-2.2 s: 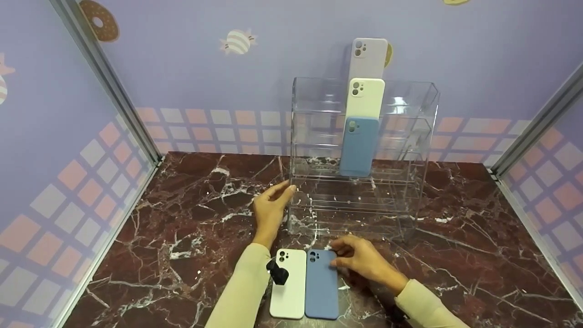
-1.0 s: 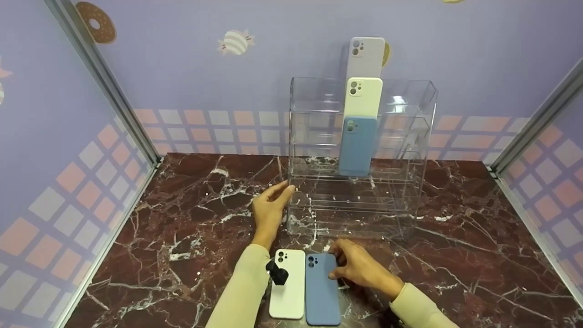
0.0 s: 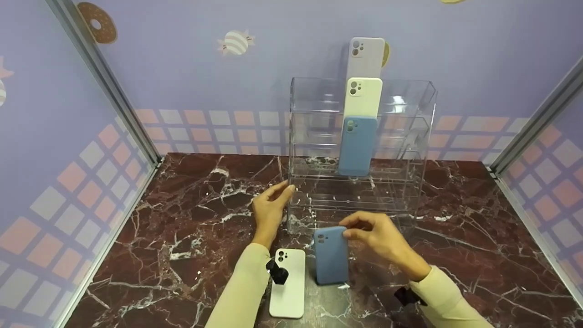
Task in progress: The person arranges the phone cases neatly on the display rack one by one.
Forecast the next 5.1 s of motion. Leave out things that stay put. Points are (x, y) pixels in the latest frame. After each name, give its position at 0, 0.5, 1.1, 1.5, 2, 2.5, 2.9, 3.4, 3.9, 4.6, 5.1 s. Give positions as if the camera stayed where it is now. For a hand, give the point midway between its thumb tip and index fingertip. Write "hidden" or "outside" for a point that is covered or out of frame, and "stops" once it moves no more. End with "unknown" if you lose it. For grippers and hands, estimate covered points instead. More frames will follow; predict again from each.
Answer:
dark blue phone case: (332, 256) (343, 220) (359, 182) (360, 170) (359, 167) (358, 170) (356, 176) stops
right hand: (339, 227) (357, 194) (375, 156) (376, 144) (375, 143) (372, 146) (369, 150) (368, 153) (367, 152) (341, 199) (312, 237)

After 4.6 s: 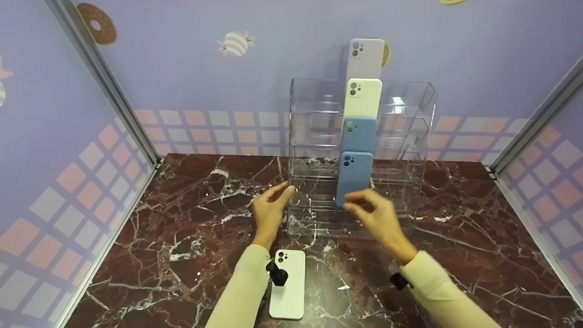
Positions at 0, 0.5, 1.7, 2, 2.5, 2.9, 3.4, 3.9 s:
white phone case: (288, 284) (288, 284) (288, 284) (288, 284) (291, 282) (305, 265) (322, 241) (343, 212)
right hand: (341, 199) (312, 237) (297, 258) (298, 259) (304, 252) (316, 233) (334, 214) (358, 188)

